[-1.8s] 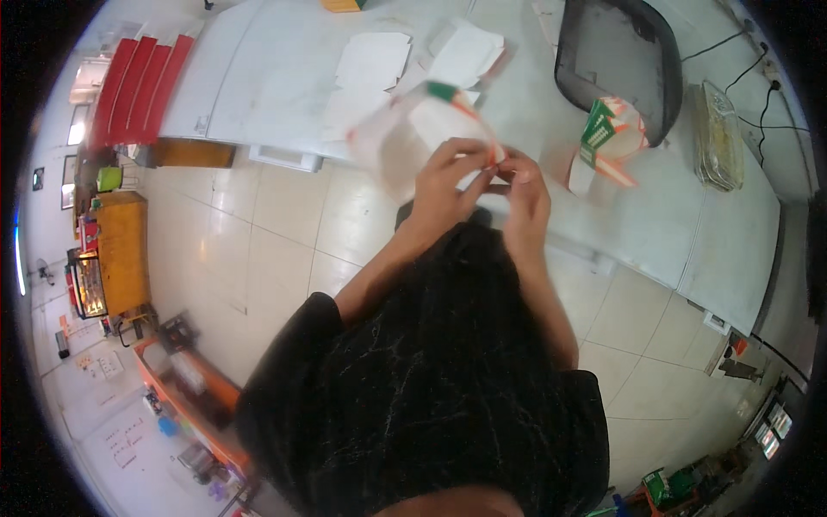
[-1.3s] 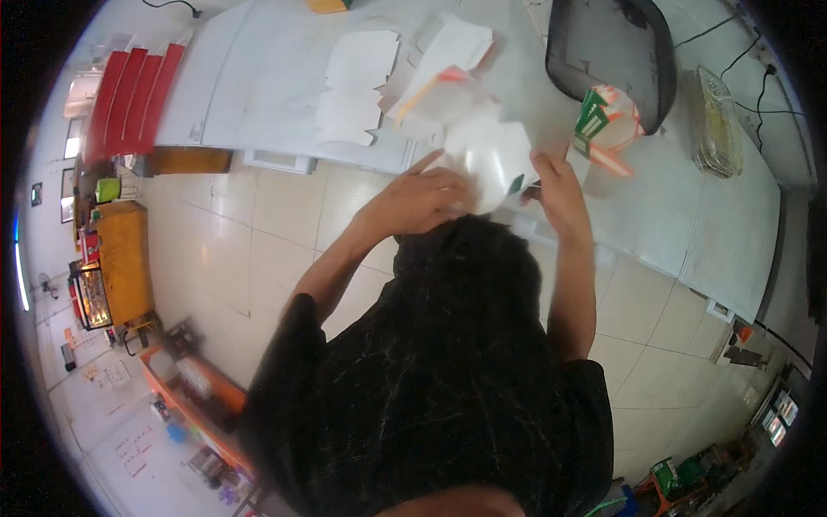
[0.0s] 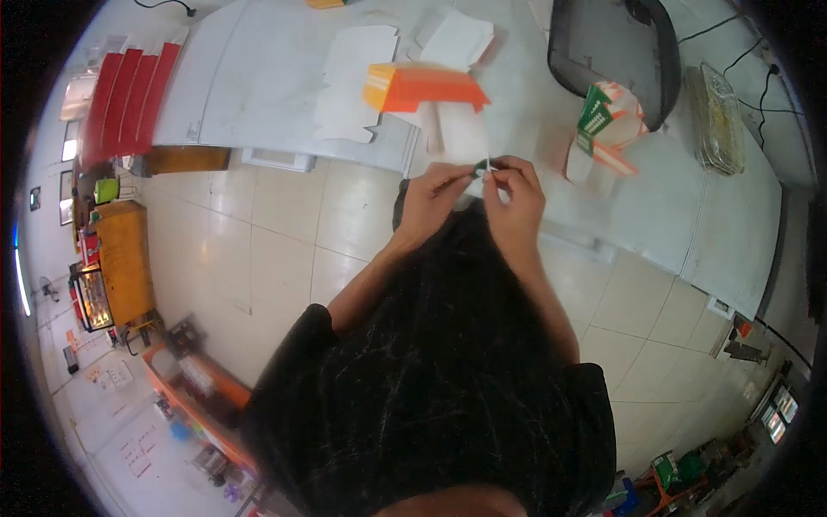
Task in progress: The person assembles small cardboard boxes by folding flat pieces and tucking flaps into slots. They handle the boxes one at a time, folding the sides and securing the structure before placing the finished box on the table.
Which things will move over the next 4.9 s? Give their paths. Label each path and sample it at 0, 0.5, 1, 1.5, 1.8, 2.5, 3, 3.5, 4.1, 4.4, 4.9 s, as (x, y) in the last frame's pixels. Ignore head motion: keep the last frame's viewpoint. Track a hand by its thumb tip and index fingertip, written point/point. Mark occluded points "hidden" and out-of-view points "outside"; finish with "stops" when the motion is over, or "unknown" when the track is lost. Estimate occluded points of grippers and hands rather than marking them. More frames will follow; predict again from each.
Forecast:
orange, green and yellow cardboard box: (442, 125) (437, 128) (427, 136) (418, 149) (428, 136) (461, 158) (455, 179) (456, 182) (456, 185) (453, 188) (449, 191)
right hand: (488, 176)/(493, 175) (490, 176)/(494, 175) (486, 174)/(489, 172) (475, 179)/(478, 173) (476, 180)/(487, 160) (502, 153)/(503, 157) (496, 168)/(498, 171) (492, 172)/(491, 169) (486, 172)/(486, 170) (480, 174)/(481, 172) (469, 188)/(473, 183)

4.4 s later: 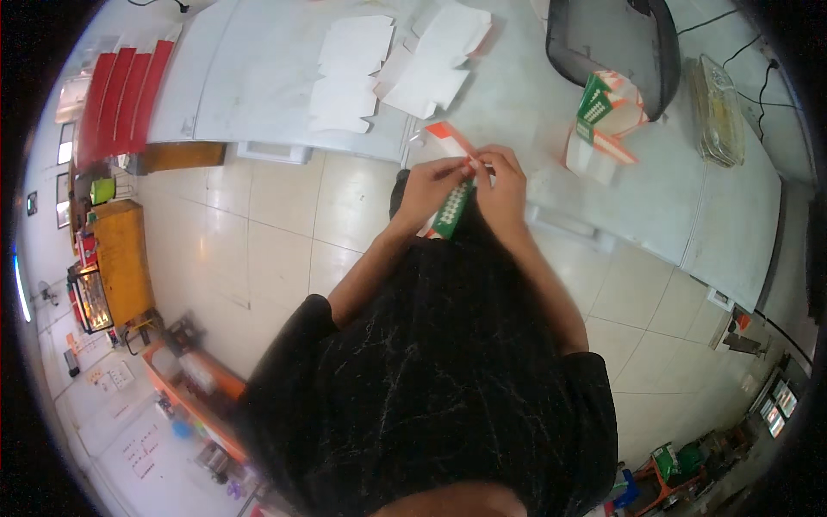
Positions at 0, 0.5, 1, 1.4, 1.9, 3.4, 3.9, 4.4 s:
orange, green and yellow cardboard box: (451, 177) (447, 180) (455, 192) (471, 184) (479, 169) (452, 152) (462, 114) (495, 170)
left hand: (465, 170)/(469, 164) (457, 167)/(469, 163) (477, 174)/(488, 164) (490, 136)/(495, 130) (491, 136)/(492, 127) (446, 127)/(454, 119) (468, 126)/(470, 112) (437, 198)/(449, 200)
right hand: (478, 163)/(479, 161) (467, 178)/(472, 172) (485, 157)/(489, 141) (505, 153)/(509, 140) (521, 142)/(523, 126) (484, 134)/(486, 126) (488, 146)/(499, 129) (563, 131)/(541, 107)

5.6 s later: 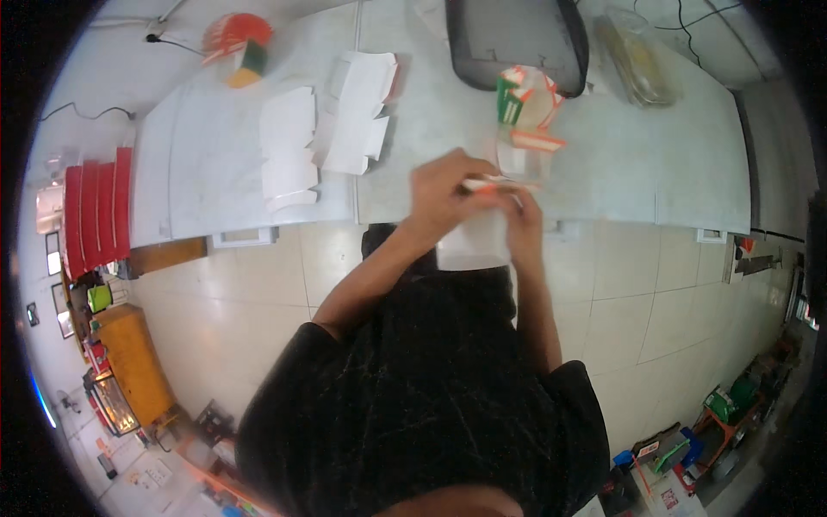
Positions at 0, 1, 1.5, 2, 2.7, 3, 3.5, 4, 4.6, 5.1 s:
orange, green and yellow cardboard box: (478, 222) (530, 141) (532, 139) (535, 140) (530, 139) (539, 135) (530, 147) stops
stack of nested green and orange boxes: (529, 110) (538, 99) (536, 97) (543, 99) (544, 102) (555, 106) (547, 108) stops
orange, green and yellow cardboard box: (360, 112) (360, 112) (360, 112) (360, 112) (360, 112) (360, 112) (359, 114) (345, 104) (322, 152) (362, 113)
left hand: (503, 189)/(489, 170) (511, 159)/(508, 124) (502, 142)/(502, 123) (507, 128)/(506, 116) (508, 147)/(502, 117) (512, 136)/(502, 112) (382, 166)/(378, 166) (368, 137)/(362, 143) (381, 181)/(381, 169) (399, 218)/(384, 214)
right hand: (502, 194)/(498, 185) (558, 124)/(557, 124) (552, 128)/(555, 127) (559, 126)/(562, 128) (550, 141)/(555, 145) (555, 142)/(571, 139) (501, 175)/(506, 173) (446, 174)/(448, 172) (410, 135)/(400, 139) (429, 161)/(429, 154)

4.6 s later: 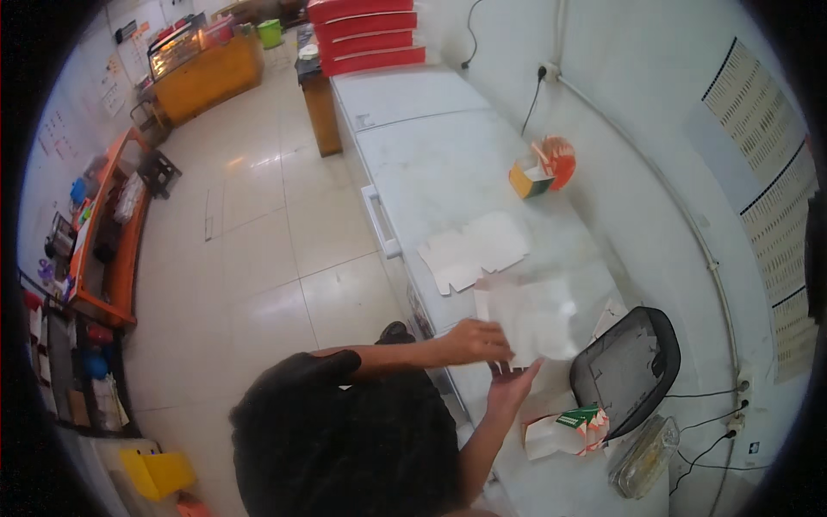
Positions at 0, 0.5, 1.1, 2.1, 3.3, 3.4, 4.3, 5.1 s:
orange, green and yellow cardboard box: (527, 321) (546, 329) (550, 299) (569, 255) (560, 246) (559, 245) (580, 280) (499, 257)
left hand: (497, 355)/(508, 353) (466, 375)/(464, 362) (484, 340)/(489, 334) (527, 304)/(533, 298) (532, 307)/(535, 305) (532, 307)/(535, 305) (528, 314)/(539, 306) (512, 317)/(510, 300)
right hand: (532, 358)/(522, 349) (515, 377)/(516, 372) (507, 342)/(510, 338) (530, 313)/(531, 315) (536, 312)/(538, 314) (535, 312)/(537, 313) (552, 310)/(553, 311) (525, 303)/(522, 303)

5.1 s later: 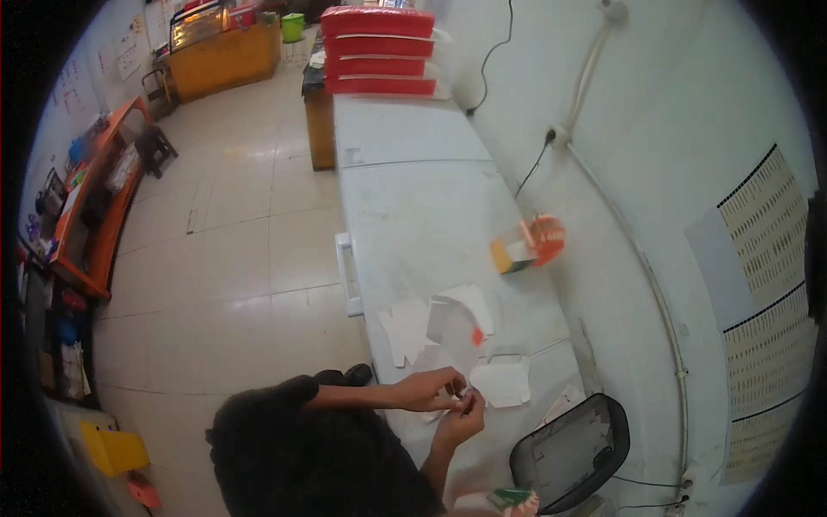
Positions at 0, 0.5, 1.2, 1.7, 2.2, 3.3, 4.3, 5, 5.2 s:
orange, green and yellow cardboard box: (455, 349) (456, 383) (424, 412) (429, 410) (417, 404) (429, 362) (439, 344) (409, 332) (414, 337)
left hand: (456, 409)/(459, 389) (438, 412)/(444, 403) (434, 421)/(439, 421) (429, 429)/(437, 420) (435, 440)/(438, 429) (458, 377)/(467, 364) (431, 379)/(442, 368) (421, 315)/(431, 308) (426, 320)/(433, 310)
right hand: (473, 395)/(471, 391) (459, 410)/(458, 409) (446, 454)/(453, 449) (441, 454)/(446, 449) (442, 443)/(438, 442) (467, 392)/(468, 391) (454, 353)/(467, 334) (445, 334)/(452, 320) (449, 341)/(452, 334)

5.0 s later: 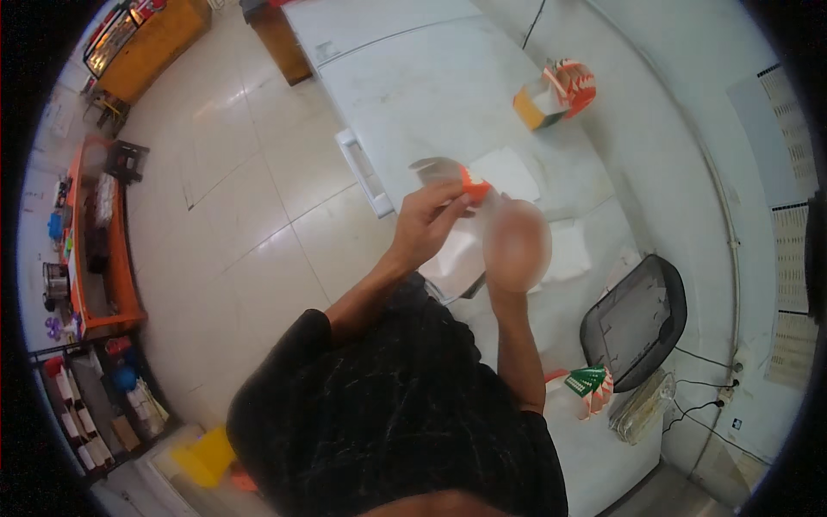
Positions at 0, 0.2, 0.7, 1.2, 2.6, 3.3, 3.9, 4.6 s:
orange, green and yellow cardboard box: (459, 222) (466, 227) (460, 240) (454, 243) (458, 220) (479, 199) (487, 190) (478, 194)
left hand: (469, 199)/(478, 187) (475, 203)/(481, 189) (481, 226)/(485, 212) (483, 229)/(488, 217) (487, 226)/(494, 231) (494, 247)/(501, 233) (474, 247)/(475, 242) (474, 252)/(476, 241)
right hand: (503, 216)/(508, 197) (509, 224)/(511, 213) (508, 231)/(508, 217) (500, 235)/(501, 224) (527, 235)/(532, 217) (504, 245)/(515, 232) (514, 245)/(503, 247) (496, 257)/(495, 258)

